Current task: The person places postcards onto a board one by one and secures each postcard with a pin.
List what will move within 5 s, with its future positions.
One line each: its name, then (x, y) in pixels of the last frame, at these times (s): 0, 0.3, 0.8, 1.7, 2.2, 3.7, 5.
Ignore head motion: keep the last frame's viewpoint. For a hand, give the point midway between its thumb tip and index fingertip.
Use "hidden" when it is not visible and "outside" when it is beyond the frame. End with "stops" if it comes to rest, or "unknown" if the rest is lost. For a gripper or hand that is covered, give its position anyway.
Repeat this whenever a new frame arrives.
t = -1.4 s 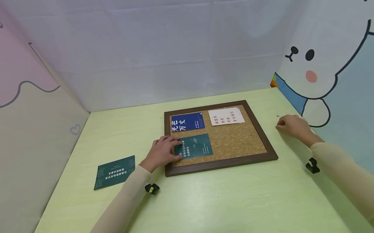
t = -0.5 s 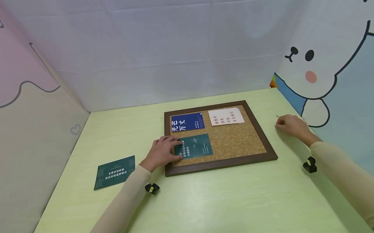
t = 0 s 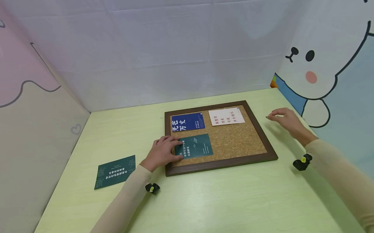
small white push pin: (266, 117) (262, 116) (250, 117) (229, 122) (218, 125) (207, 135) hidden
right hand: (266, 117) (260, 114) (249, 117) (230, 120) (218, 124) (208, 135) unknown

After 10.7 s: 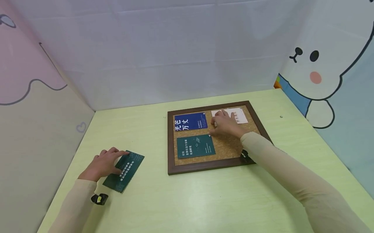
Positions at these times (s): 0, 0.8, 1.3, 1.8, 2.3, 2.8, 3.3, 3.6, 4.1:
dark green postcard with horizontal white text: (124, 171) (126, 171) (130, 168) (130, 168) (134, 165) (135, 162) (137, 160) (137, 157) (137, 155)

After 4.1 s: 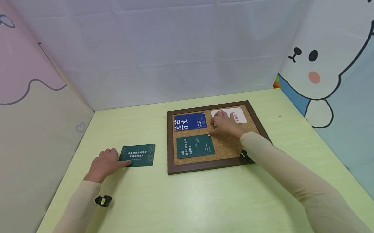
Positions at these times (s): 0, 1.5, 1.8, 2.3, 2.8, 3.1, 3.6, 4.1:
dark green postcard with horizontal white text: (137, 155) (137, 155) (135, 154) (137, 156) (136, 152) (133, 143) (131, 136) hidden
left hand: (122, 162) (122, 161) (120, 161) (115, 164) (117, 162) (114, 154) (114, 148) unknown

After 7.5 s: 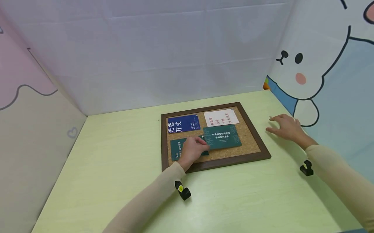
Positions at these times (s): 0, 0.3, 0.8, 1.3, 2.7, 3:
left hand: (207, 146) (210, 147) (214, 148) (214, 148) (212, 140) unknown

